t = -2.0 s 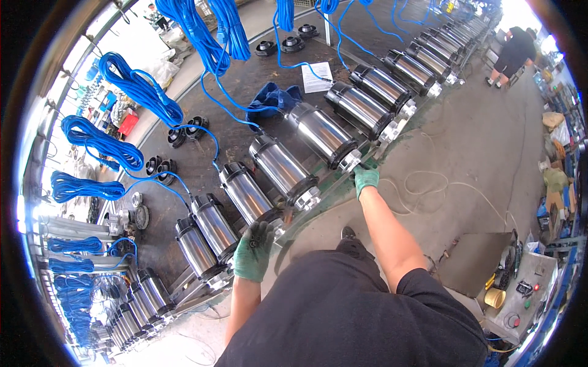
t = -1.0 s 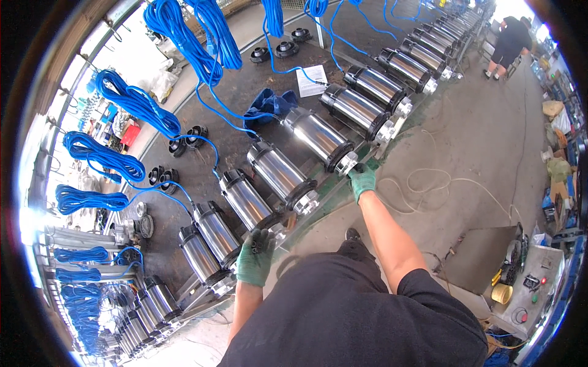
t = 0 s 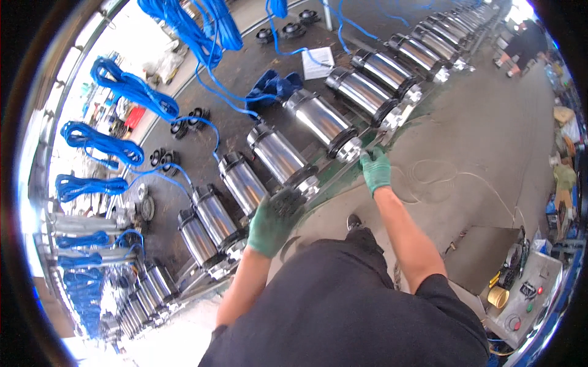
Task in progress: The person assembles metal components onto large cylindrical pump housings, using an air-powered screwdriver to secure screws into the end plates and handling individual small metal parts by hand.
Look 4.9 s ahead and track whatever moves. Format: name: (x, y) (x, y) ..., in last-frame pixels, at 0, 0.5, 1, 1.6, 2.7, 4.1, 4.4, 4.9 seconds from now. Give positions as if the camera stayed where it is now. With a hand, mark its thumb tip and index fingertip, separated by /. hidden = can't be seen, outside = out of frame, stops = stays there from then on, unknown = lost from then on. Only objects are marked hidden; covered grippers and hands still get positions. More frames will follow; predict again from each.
handful of small dark metal rings: (280, 211) (338, 183) (323, 178) (297, 172) (386, 126) (354, 144) (352, 144) (389, 122)
left hand: (265, 193)/(289, 189) (344, 175)/(355, 171) (323, 163)/(334, 160) (292, 159)/(302, 156) (376, 111)/(393, 114) (348, 134)/(355, 130) (347, 134)/(354, 132) (382, 107)/(392, 108)
right hand: (359, 154)/(359, 153) (346, 188)/(349, 183) (402, 134)/(401, 135) (398, 131)/(396, 130) (387, 130)/(386, 124) (407, 104)/(405, 104) (405, 105)/(403, 104) (420, 101)/(418, 99)

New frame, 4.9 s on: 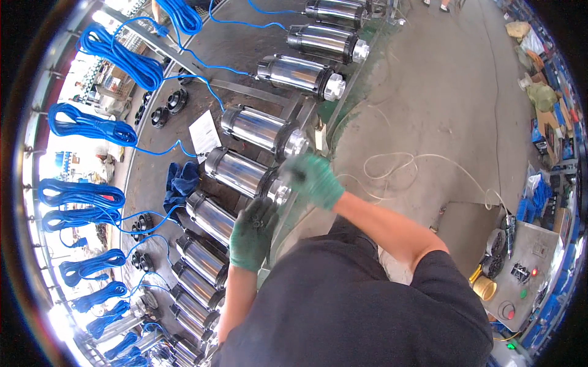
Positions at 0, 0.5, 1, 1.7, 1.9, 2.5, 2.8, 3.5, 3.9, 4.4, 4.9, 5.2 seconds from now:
handful of small dark metal rings: (257, 223) (280, 205) (275, 201) (263, 207) (268, 200) (270, 194) (271, 193) (288, 144) (292, 142) (286, 160) (285, 158) (284, 163)
left hand: (243, 213)/(259, 200) (276, 194)/(281, 180) (269, 192)/(276, 179) (252, 196)/(255, 186) (256, 188)/(260, 179) (259, 186)/(261, 175) (259, 184)/(263, 173) (282, 129)/(290, 117) (284, 127)/(287, 118) (276, 148)/(278, 142) (276, 146)/(278, 141) (277, 150)/(277, 147)
right hand: (286, 177)/(285, 171) (288, 201)/(286, 199) (339, 125)/(339, 125) (333, 97)/(333, 98) (333, 100)/(333, 102) (333, 101)/(333, 101) (335, 97)/(335, 100) (299, 135)/(297, 130) (343, 69)/(340, 69) (358, 63)/(358, 63) stops

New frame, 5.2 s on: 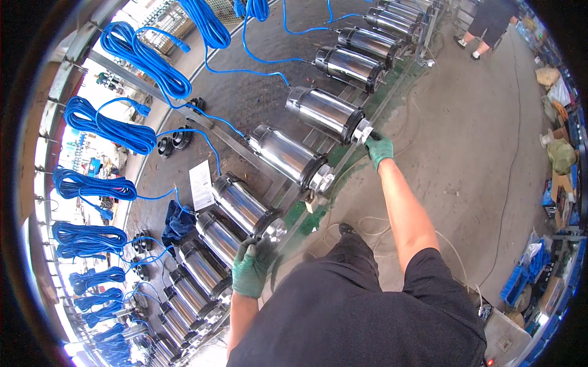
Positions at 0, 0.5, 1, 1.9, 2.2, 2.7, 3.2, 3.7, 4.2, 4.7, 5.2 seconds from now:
air-powered screwdriver: (484, 313) (484, 313) (484, 313) (484, 313) (484, 313) (484, 313) (479, 318) (479, 320) (456, 302) (440, 307) (440, 324)
left hand: (252, 248)/(255, 240) (274, 229)/(286, 225) (351, 301)/(367, 296) (329, 283)/(338, 282) (306, 292)/(313, 287) (304, 294)/(313, 290) (338, 294)/(337, 285) (411, 312)/(416, 294) (440, 311)/(446, 296) (423, 317)/(433, 304) (426, 324)/(437, 314)
right hand: (364, 137)/(364, 134) (293, 234)/(290, 228) (347, 308)/(353, 300) (482, 311)/(487, 307) (478, 305)/(485, 300) (488, 308)/(490, 305) (478, 318)/(480, 313) (474, 323)/(475, 319) (482, 321)/(485, 316) (479, 315)/(483, 312) (481, 338)/(477, 332)

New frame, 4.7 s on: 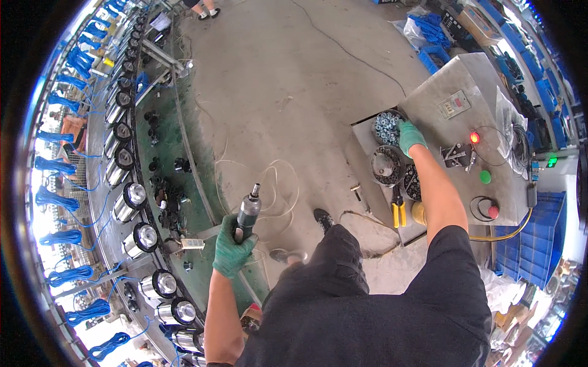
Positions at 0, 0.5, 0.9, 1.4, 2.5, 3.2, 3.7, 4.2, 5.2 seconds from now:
air-powered screwdriver: (247, 216) (258, 228) (259, 234) (259, 236) (377, 191) (367, 204) (363, 199) (361, 191) outside
steel socket bit: hidden (303, 183) (281, 212) (278, 209) (385, 157) (370, 179) (369, 173) (360, 159) outside
handful of silver nuts: hidden hidden hidden hidden hidden (388, 129) (389, 128) (347, 126) outside
left hand: (253, 237)/(243, 221) (256, 240)/(250, 223) (256, 246)/(250, 230) (261, 251)/(254, 233) (352, 145)/(362, 134) (387, 140)/(388, 135) (396, 140)/(391, 133) (351, 101)/(349, 116) outside
right hand: (398, 130)/(398, 123) (309, 177)/(308, 177) (291, 200)/(289, 197) (283, 216)/(277, 204) (356, 204)/(360, 186) (352, 215)/(355, 197) (347, 210)/(351, 193) (351, 203)/(346, 190) outside/(255, 362)

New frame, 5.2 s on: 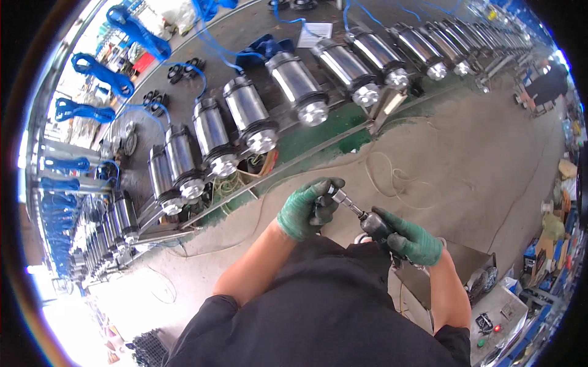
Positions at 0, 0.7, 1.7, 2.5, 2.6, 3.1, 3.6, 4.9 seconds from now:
air-powered screwdriver: (379, 229) (282, 294) (183, 292) (190, 281) (189, 276) (188, 243) (186, 234) (186, 225)
steel socket bit: (341, 197) (246, 273) (168, 272) (174, 259) (173, 250) (173, 220) (173, 219) hidden
handful of silver nuts: (317, 207) (231, 285) (159, 276) (165, 262) (165, 254) hidden hidden hidden
left hand: (323, 184)/(339, 183) (228, 265)/(242, 263) (158, 268)/(163, 268) (164, 255)/(174, 254) (163, 243)/(172, 241) (160, 197)/(159, 185) (170, 197)/(169, 179) (172, 192)/(170, 177)
right hand: (388, 243)/(378, 214) (293, 305)/(280, 278) (192, 305)/(176, 284) (187, 289)/(192, 269) (186, 282)/(193, 262) (176, 241)/(190, 230) (175, 234)/(190, 223) (179, 229)/(186, 217)

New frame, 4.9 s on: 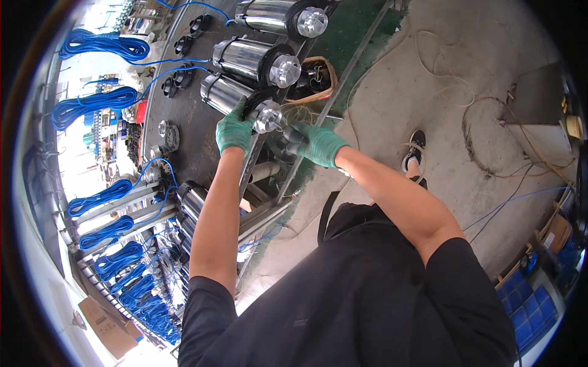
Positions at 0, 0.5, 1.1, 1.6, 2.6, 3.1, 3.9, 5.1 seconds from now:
air-powered screwdriver: (297, 138) (325, 146) (382, 145) (404, 115) (372, 115) (326, 94) (316, 91) (418, 86)
steel socket bit: hidden (286, 129) (325, 133) (342, 110) (319, 101) (301, 80) hidden (360, 65)
handful of silver nuts: hidden (247, 153) (302, 162) (327, 140) (299, 125) hidden hidden (325, 96)
left hand: (255, 113)/(244, 98) (237, 140)/(244, 137) (296, 135)/(309, 131) (319, 111)/(333, 104) (303, 99)/(317, 94) (267, 88)/(256, 59) (273, 84)/(260, 58) (326, 70)/(332, 67)
right hand: (291, 147)/(292, 130) (326, 163)/(320, 134) (392, 166)/(367, 129) (416, 133)/(384, 101) (380, 133)/(359, 100) (323, 100)/(319, 86) (318, 96)/(310, 85) (430, 108)/(404, 67)

